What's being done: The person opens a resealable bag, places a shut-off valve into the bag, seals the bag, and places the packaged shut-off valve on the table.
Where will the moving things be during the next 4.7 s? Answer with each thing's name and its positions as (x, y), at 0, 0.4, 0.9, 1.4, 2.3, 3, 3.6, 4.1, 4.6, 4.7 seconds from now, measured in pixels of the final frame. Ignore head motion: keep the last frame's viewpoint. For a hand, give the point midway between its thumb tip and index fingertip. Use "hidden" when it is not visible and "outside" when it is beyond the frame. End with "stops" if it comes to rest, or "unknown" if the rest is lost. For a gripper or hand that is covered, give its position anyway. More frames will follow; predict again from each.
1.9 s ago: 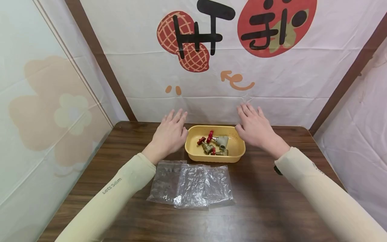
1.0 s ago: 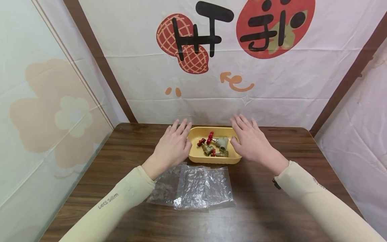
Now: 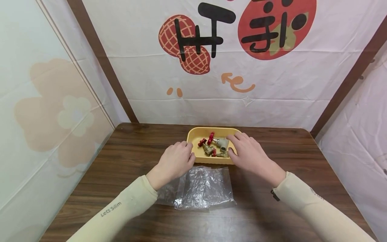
left hand: (182, 154) (185, 162) (186, 168) (189, 169) (191, 175) (195, 181) (195, 185) (197, 178) (210, 172) (213, 170)
right hand: (220, 143) (221, 152) (222, 164) (225, 171) (223, 173) (220, 172) (220, 174) (223, 174) (224, 168) (221, 171)

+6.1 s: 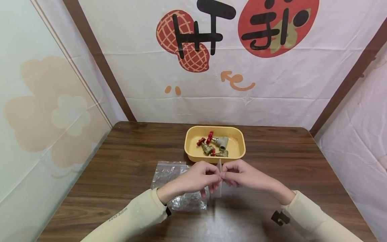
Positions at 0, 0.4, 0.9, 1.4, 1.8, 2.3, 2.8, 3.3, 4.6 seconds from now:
clear resealable plastic bag: (217, 182) (217, 181) (218, 182) (216, 181) (215, 183) (217, 186) (219, 187) (222, 187) (223, 186)
left hand: (212, 182) (213, 182) (211, 182) (208, 180) (206, 180) (200, 177) (207, 175) (209, 174) (212, 180)
right hand: (215, 178) (215, 178) (215, 178) (216, 175) (216, 175) (219, 176) (218, 178) (223, 178) (219, 183)

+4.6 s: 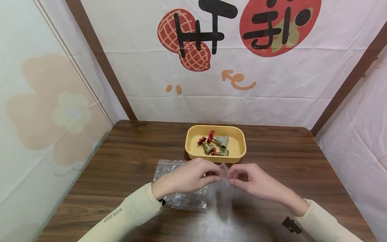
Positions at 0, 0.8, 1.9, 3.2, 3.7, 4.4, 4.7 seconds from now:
clear resealable plastic bag: (224, 186) (221, 182) (223, 177) (220, 179) (218, 181) stops
left hand: (213, 179) (217, 176) (213, 177) (220, 173) (217, 179) (220, 179) (220, 182)
right hand: (219, 182) (222, 179) (223, 175) (217, 182) (217, 186) (225, 166) (228, 136)

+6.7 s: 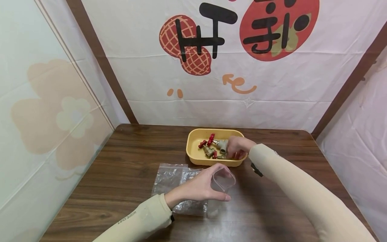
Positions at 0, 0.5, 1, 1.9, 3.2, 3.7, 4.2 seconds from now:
clear resealable plastic bag: (221, 187) (220, 188) (219, 188) (221, 187) (223, 183) (225, 180) (224, 178)
brass shut-off valve with red handle: (221, 156) (219, 156) (219, 156) (221, 155) (228, 149) (234, 144) (238, 144)
left hand: (222, 186) (222, 186) (222, 186) (223, 184) (225, 179) (226, 176) (225, 174)
right hand: (220, 157) (220, 157) (217, 155) (215, 154) (221, 147) (228, 141) (231, 142)

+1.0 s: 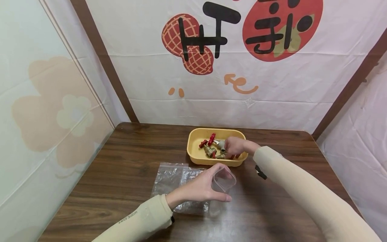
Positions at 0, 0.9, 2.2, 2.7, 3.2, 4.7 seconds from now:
clear resealable plastic bag: (221, 188) (222, 187) (225, 182) (226, 179) (225, 178) (228, 180)
brass shut-off valve with red handle: (220, 156) (222, 155) (230, 149) (236, 144) (240, 144) (237, 168)
left hand: (223, 185) (224, 183) (226, 179) (227, 176) (226, 174) (229, 172)
right hand: (218, 155) (216, 154) (222, 146) (230, 141) (233, 141) (229, 163)

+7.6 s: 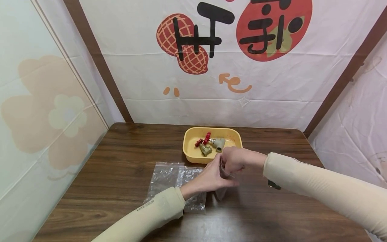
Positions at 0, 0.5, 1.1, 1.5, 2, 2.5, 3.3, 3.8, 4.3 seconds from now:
clear resealable plastic bag: (223, 183) (222, 184) (219, 184) (218, 184) (215, 184) (215, 184) (212, 181) (218, 179) (221, 180)
brass shut-off valve with red handle: hidden hidden hidden hidden hidden hidden (214, 178) (217, 181) (221, 182)
left hand: (225, 168) (223, 168) (221, 169) (220, 168) (218, 169) (218, 169) (209, 179) stops
right hand: (223, 170) (223, 169) (218, 170) (216, 170) (215, 172) (215, 172) (218, 179) (224, 172) (227, 169)

